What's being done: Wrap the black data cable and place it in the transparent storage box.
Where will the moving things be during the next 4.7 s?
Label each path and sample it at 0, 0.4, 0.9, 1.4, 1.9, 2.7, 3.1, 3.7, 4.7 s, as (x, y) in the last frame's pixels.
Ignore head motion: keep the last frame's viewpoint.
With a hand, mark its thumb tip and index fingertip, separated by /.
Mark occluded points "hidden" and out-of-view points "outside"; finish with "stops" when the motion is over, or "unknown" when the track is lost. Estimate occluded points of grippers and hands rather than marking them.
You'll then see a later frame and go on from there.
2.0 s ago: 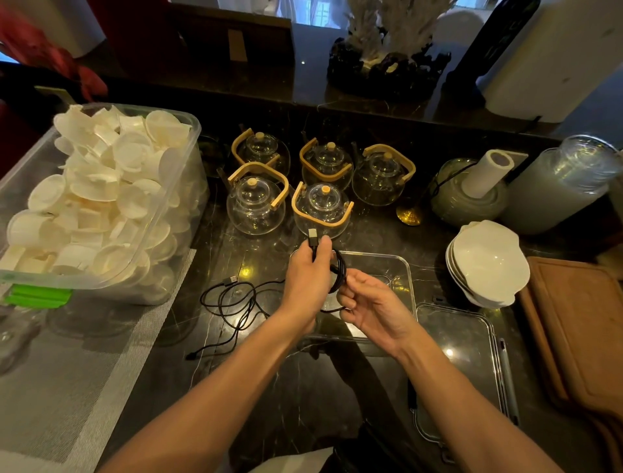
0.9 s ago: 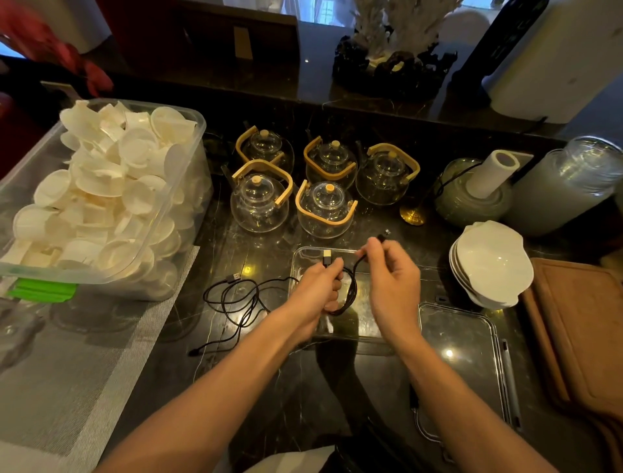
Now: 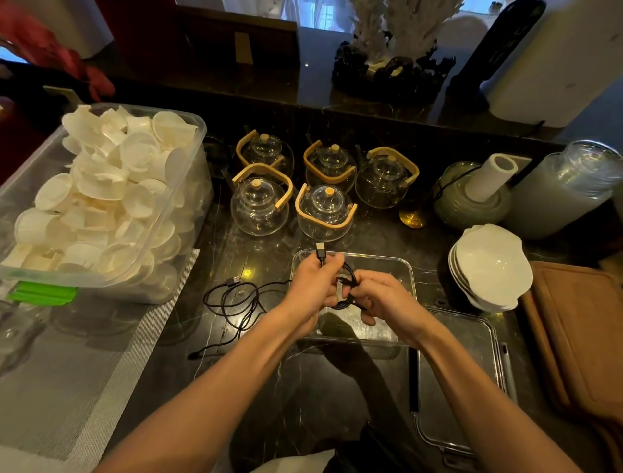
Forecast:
black data cable: (342, 286) (342, 290) (342, 296) (349, 298) (344, 298) (329, 301) (326, 299) (326, 297) (352, 287)
left hand: (340, 255)/(340, 265) (338, 262)/(341, 272) (333, 257)/(344, 280) (352, 275)/(356, 288) (339, 262)/(339, 278) (344, 267)/(338, 277) (335, 269)/(335, 278) (326, 262)/(331, 278) (338, 282)/(347, 287)
right hand: (350, 290)/(346, 296) (344, 283)/(346, 271) (352, 263)/(346, 255) (365, 264)/(361, 277) (353, 286)/(345, 294) (341, 304)/(329, 305) (343, 287)/(336, 287) (332, 286)/(334, 284) (359, 279)/(358, 289)

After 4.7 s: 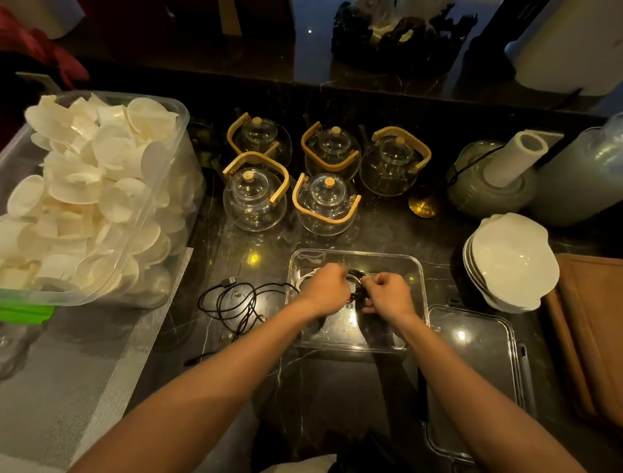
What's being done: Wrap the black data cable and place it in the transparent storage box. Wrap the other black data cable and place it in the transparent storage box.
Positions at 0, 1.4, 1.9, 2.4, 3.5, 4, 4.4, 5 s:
black data cable: (234, 308) (234, 308) (225, 313) (226, 322) (273, 382) (314, 406) (323, 402) (319, 395)
left hand: (340, 284)/(349, 289) (265, 268)/(263, 254) (236, 316)/(225, 293) (220, 296)/(209, 285) (308, 251)/(313, 255) (344, 230)/(360, 237) (338, 226)/(357, 233) (327, 222)/(357, 224)
right hand: (363, 277)/(363, 289) (288, 271)/(292, 262) (256, 290)/(261, 274) (258, 298)/(258, 288) (324, 269)/(311, 271) (350, 290)/(343, 315) (346, 302)/(347, 324) (335, 300)/(350, 319)

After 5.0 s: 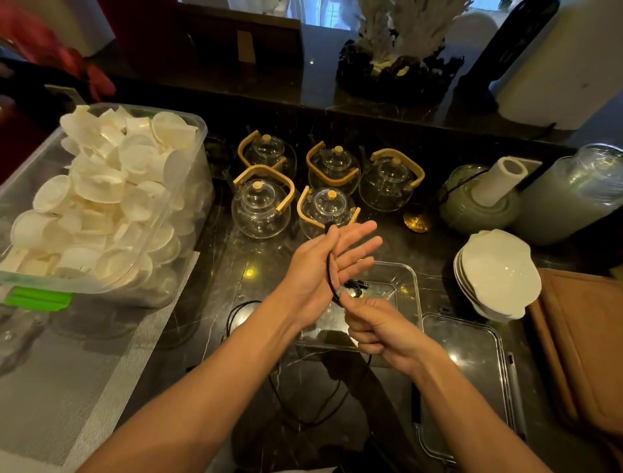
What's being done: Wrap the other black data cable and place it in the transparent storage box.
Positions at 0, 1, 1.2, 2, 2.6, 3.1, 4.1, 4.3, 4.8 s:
black data cable: (326, 371) (313, 322) (313, 317) (329, 335) (320, 288) (380, 307) (340, 273) (319, 270) (315, 268)
left hand: (333, 224)/(359, 228) (324, 234)/(352, 243) (329, 226)/(352, 231) (341, 246)/(356, 280) (315, 209)/(347, 214) (335, 248)/(353, 275) (339, 257)/(352, 289) (319, 241)/(340, 269) (324, 240)/(348, 252)
right hand: (338, 296)/(350, 315) (333, 278)/(329, 310) (335, 294)/(352, 333) (353, 239)/(362, 259) (328, 288)/(346, 324) (351, 239)/(352, 258) (344, 255)/(355, 267) (334, 250)/(327, 269) (339, 283)/(363, 303)

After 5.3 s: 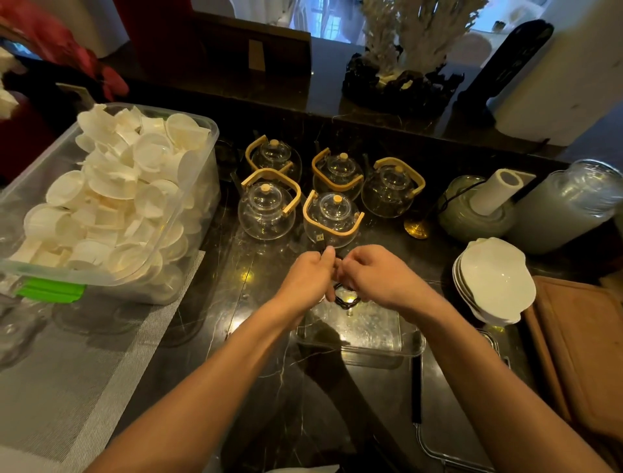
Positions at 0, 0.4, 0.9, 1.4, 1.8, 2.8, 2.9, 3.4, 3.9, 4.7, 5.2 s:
black data cable: (333, 265) (330, 267) (338, 267) (346, 279) (319, 265) (343, 266) (344, 266) (341, 270) (354, 268) (343, 273) (343, 273)
left hand: (334, 247)/(344, 278) (335, 243)/(350, 253) (337, 230)/(341, 247) (352, 248)/(351, 270) (307, 231)/(323, 240) (345, 259)/(351, 272) (347, 263)/(353, 277) (334, 240)/(347, 249) (341, 237)/(347, 254) (338, 237)/(343, 261) (340, 245)/(341, 265)
right hand: (345, 262)/(348, 282) (340, 283)/(330, 302) (344, 290)/(345, 293) (351, 288)/(336, 279) (359, 280)/(343, 279) (384, 226)/(367, 231) (387, 221)/(370, 226) (366, 263)/(345, 268) (355, 282)/(353, 288) (350, 282)/(331, 281) (345, 287)/(330, 276)

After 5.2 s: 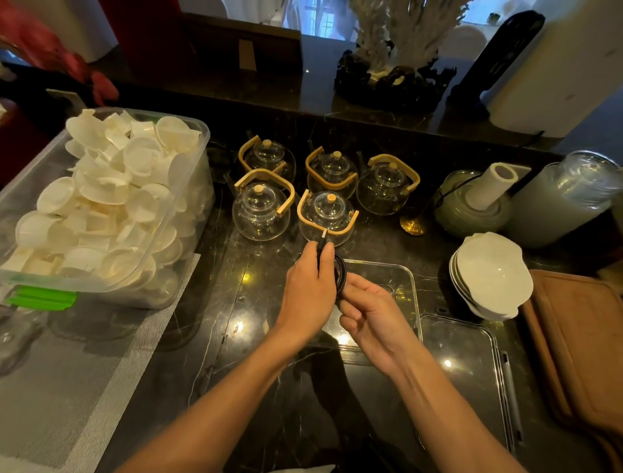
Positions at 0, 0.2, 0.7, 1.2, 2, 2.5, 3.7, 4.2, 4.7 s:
black data cable: (336, 273) (335, 281) (339, 281) (328, 290) (336, 271) (337, 271) (341, 275) (335, 277) (339, 280)
left hand: (332, 244)/(334, 265) (328, 249)/(338, 267) (331, 259)/(337, 275) (324, 274)/(323, 286) (320, 246)/(328, 255) (339, 254)/(338, 263) (336, 261)/(344, 272) (335, 258)/(330, 277) (336, 261)/(343, 285)
right hand: (339, 286)/(323, 276) (345, 280)/(327, 280) (334, 287)/(340, 267) (324, 296)/(326, 286) (358, 259)/(351, 255) (352, 269)/(339, 264) (348, 275)/(350, 268) (335, 277)/(346, 265) (352, 263)/(346, 255)

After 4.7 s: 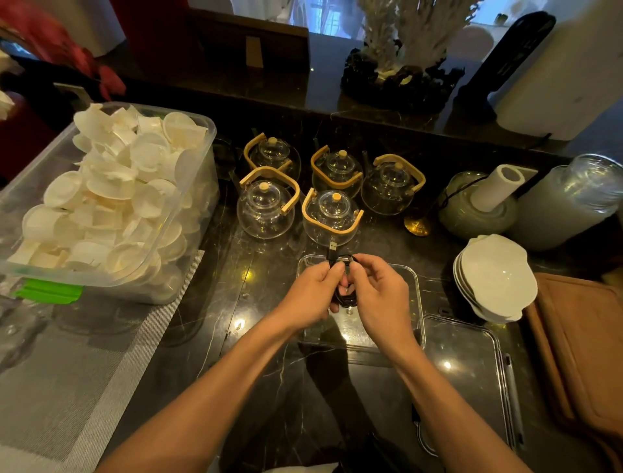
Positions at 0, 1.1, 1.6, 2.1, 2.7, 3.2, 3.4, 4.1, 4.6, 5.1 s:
black data cable: (344, 280) (342, 280) (353, 291) (342, 282) (349, 295) (351, 314) (344, 317) (318, 324) stops
left hand: (342, 260)/(347, 284) (339, 265)/(338, 288) (350, 274)/(350, 293) (332, 255)/(340, 267) (333, 282)/(341, 282) (348, 305)/(341, 318) (341, 305)/(332, 318) (317, 303)/(322, 297) (317, 302)/(321, 298) (318, 300)/(320, 304)
right hand: (357, 263)/(351, 255) (355, 263)/(355, 262) (360, 260)/(359, 254) (358, 275)/(355, 269) (362, 294)/(356, 284) (364, 312)/(359, 303) (357, 315)/(352, 307) (335, 319)/(333, 325) (336, 318)/(334, 308) (340, 317)/(334, 320)

